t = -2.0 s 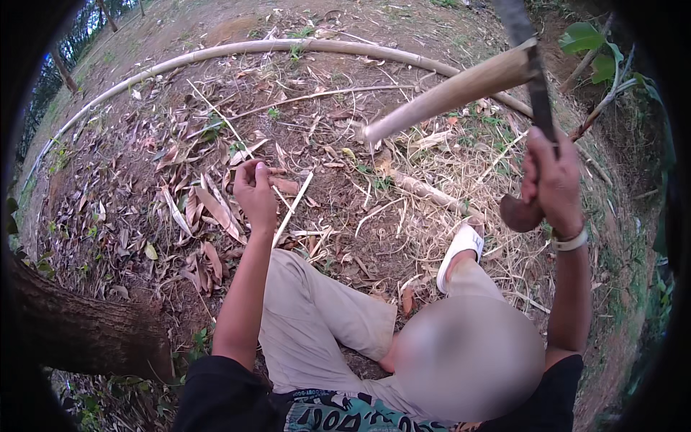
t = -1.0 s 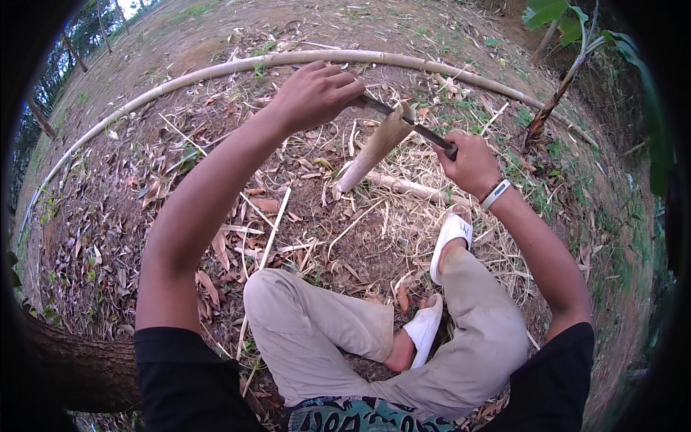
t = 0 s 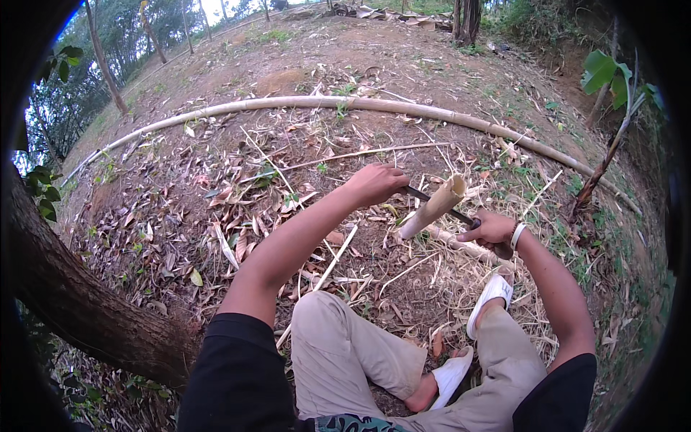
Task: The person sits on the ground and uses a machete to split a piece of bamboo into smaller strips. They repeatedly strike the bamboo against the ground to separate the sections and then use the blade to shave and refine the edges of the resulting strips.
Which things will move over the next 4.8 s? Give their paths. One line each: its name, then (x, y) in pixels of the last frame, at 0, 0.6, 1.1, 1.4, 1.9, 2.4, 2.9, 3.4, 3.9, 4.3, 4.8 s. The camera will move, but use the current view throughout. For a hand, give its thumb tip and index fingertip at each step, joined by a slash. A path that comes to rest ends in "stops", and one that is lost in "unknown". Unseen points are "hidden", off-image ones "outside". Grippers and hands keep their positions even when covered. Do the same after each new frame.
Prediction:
machete: (448, 211) (450, 186) (453, 209) (426, 205) (411, 211) (418, 213) (440, 215) (464, 217) (415, 227) (408, 240) (411, 247)
bamboo piece: (433, 207) (441, 190) (442, 177) (445, 197) (432, 201) (437, 201) (413, 184) (396, 182) (372, 192) (359, 197) (348, 205)
left hand: (402, 191)/(400, 185) (402, 168)/(406, 166) (461, 178)/(441, 146) (462, 193)/(447, 169) (472, 188)/(459, 161) (490, 185)/(479, 150) (451, 159)/(439, 123) (388, 141)/(379, 136) (347, 160)/(333, 166) (325, 178)/(312, 181) (305, 191)/(298, 203)
right hand: (458, 239)/(476, 238) (480, 205)/(483, 205) (451, 221)/(464, 220) (438, 248)/(455, 256) (453, 251)/(457, 248) (449, 254)/(454, 250) (462, 249)/(467, 247) (465, 238)/(479, 239) (419, 252)/(424, 257) (415, 259)/(416, 266) (415, 262)/(421, 272)

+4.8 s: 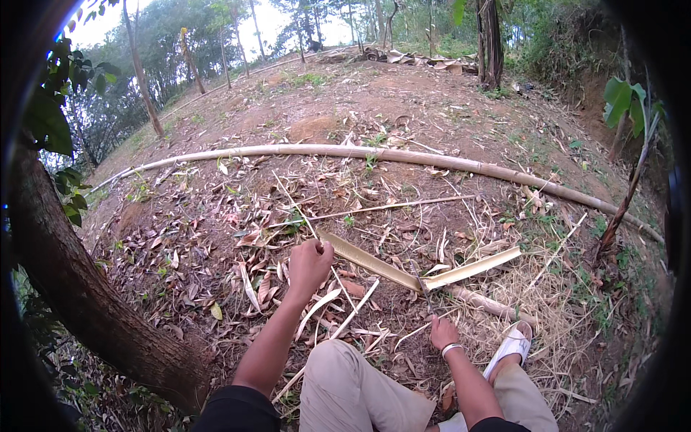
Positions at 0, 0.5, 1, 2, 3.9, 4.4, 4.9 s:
machete: (431, 302) (431, 296) (495, 229) (542, 211) (481, 231) (476, 252) (474, 260)
bamboo piece: (369, 261) (360, 237) (421, 268) (449, 280) (444, 285) (448, 287) (450, 288)
left hand: (328, 245)/(321, 255) (335, 213)/(325, 218) (414, 211)/(404, 217) (456, 236)/(452, 237) (452, 245)/(453, 240) (464, 245)/(462, 242) (458, 251)/(457, 248)
right hand: (433, 317)/(439, 326) (436, 315)/(439, 327) (492, 274)/(492, 275) (509, 283)/(510, 278) (468, 312)/(470, 307) (462, 319)/(466, 315) (459, 320)/(461, 318)

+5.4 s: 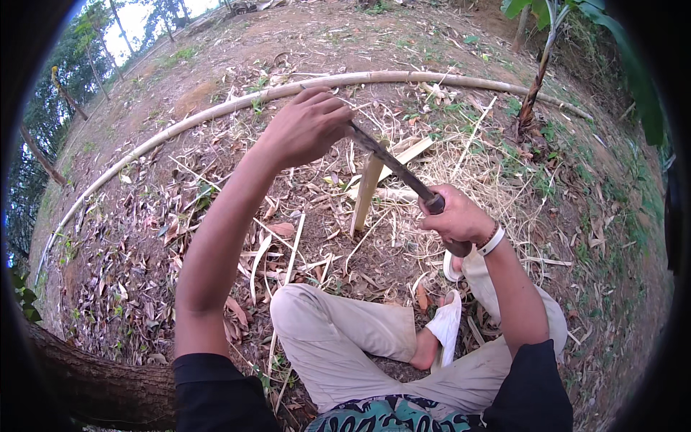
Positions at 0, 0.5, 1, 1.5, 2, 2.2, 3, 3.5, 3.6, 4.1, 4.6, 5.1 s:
machete: (397, 168) (401, 178) (391, 193) (389, 189) (387, 194) (378, 208) (379, 218) (381, 217) (393, 226) (387, 227) (396, 254) (441, 164)
bamboo piece: (367, 189) (370, 197) (366, 202) (368, 199) (372, 195) (361, 200) (366, 185) (331, 189) (311, 197) (281, 183) (299, 192) (299, 192)
split bamboo strip: (397, 162) (397, 162) (397, 162) (397, 162) (397, 162) (397, 162) (397, 162) (397, 162) (397, 162) (397, 162) (398, 147) (386, 161)
split bamboo strip: hidden hidden hidden hidden hidden (372, 180) (406, 186) stops
left hand: (350, 128)/(351, 115) (351, 143)/(341, 132) (348, 162)/(339, 154) (338, 162)/(332, 155) (343, 179)/(338, 174) (337, 189)/(332, 182) (364, 176)/(354, 176) (321, 169)/(312, 180) (289, 178)/(287, 186) (210, 161)/(209, 172) (369, 170)/(363, 169) (363, 209)/(359, 213)
right hand: (421, 226)/(431, 216) (436, 227)/(439, 221) (425, 250)/(434, 243) (429, 232)/(436, 229) (425, 218)/(423, 208) (410, 245)/(410, 242) (398, 245)/(401, 243) (407, 247)/(409, 240) (410, 255)/(414, 248) (399, 262)/(401, 260) (393, 270)/(400, 269) (421, 208)/(428, 219)

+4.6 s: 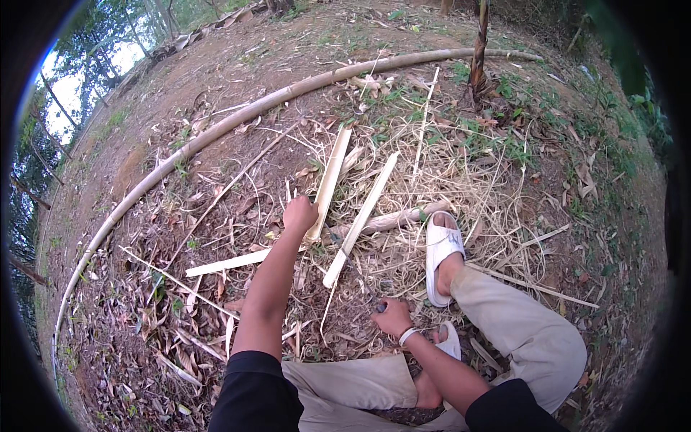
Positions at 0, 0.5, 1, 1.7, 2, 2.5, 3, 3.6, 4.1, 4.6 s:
machete: (371, 294) (392, 185) (324, 127) (257, 184) (277, 192) (477, 208) (332, 235) (326, 202) (321, 225) (310, 231)
split bamboo strip: (329, 184) (311, 222) (306, 224) (238, 285) (256, 272) (273, 268) (296, 290) (286, 277) (295, 268) (294, 244)
split bamboo strip: hidden hidden hidden hidden hidden hidden hidden hidden (328, 201) (323, 179)
left hand: (314, 206)/(307, 206) (315, 265)/(312, 269) (329, 295)/(325, 293) (272, 256)/(262, 265) (289, 243)/(279, 257) (294, 248)/(288, 262) (249, 227)/(232, 190) (255, 204)/(235, 196) (259, 234)/(250, 227) (259, 235)/(254, 226)
right hand: (372, 314)/(381, 308) (381, 248)/(394, 256) (322, 210)/(341, 206) (288, 255)/(300, 249) (331, 269)/(331, 299) (487, 315)/(376, 315) (368, 307)/(396, 295) (388, 227)/(416, 221) (380, 230)/(399, 226) (356, 239)/(365, 235)

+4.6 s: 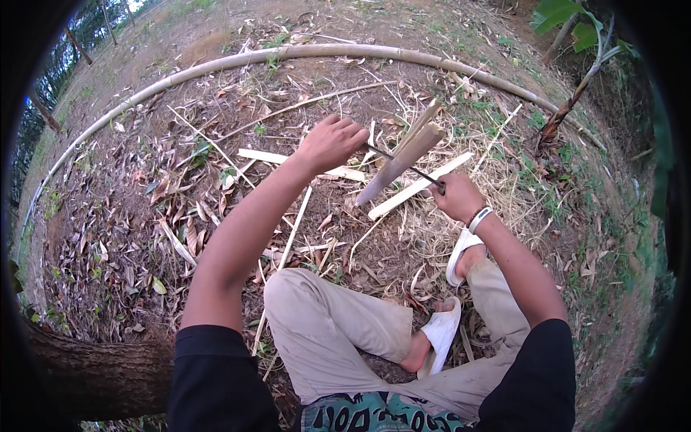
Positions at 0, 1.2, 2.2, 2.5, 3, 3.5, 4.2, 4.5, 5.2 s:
machete: (404, 164) (393, 169) (402, 208) (384, 204) (414, 211) (429, 223) (424, 228) (421, 230) (397, 219)
split bamboo strip: (399, 164) (402, 137) (285, 181) (234, 176) (292, 162) stops
split bamboo strip: (412, 135) (423, 113) (394, 165) (394, 165) (394, 165) (399, 161) (395, 159) (395, 158) (335, 215)
left hand: (360, 145)/(359, 136) (396, 161)/(379, 149) (269, 182)/(269, 192) (205, 180)/(210, 184) (293, 162)/(296, 168) (354, 202)/(350, 186) (357, 197)/(350, 173) (357, 194)/(350, 173) (249, 258)/(245, 240)
right hand: (433, 189)/(439, 191) (415, 198)/(421, 198) (400, 234)/(406, 235) (390, 242)/(397, 242) (400, 254)/(405, 261) (411, 256)/(414, 264) (407, 258)/(411, 266) (405, 262)/(408, 269) (400, 245)/(400, 260)

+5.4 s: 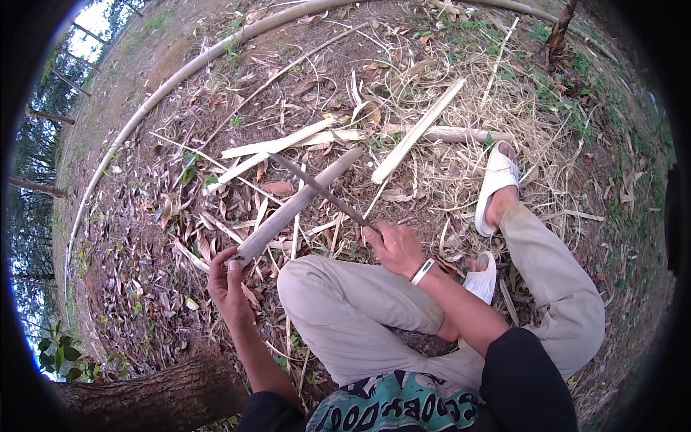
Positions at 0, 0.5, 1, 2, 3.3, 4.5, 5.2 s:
machete: (329, 197) (343, 202) (381, 186) (362, 204) (381, 181) stops
left hand: (235, 261)/(232, 249) (233, 262)/(235, 257) (225, 261)/(228, 257) (249, 250)/(244, 258) (255, 243)/(246, 253) (260, 250)/(248, 257) (262, 248)/(248, 252)
right hand: (367, 231)/(381, 238) (385, 217)/(402, 233) (410, 208)/(425, 225) (395, 220)/(412, 234) (400, 206)/(417, 224) (396, 202)/(415, 221) (402, 198)/(418, 218)

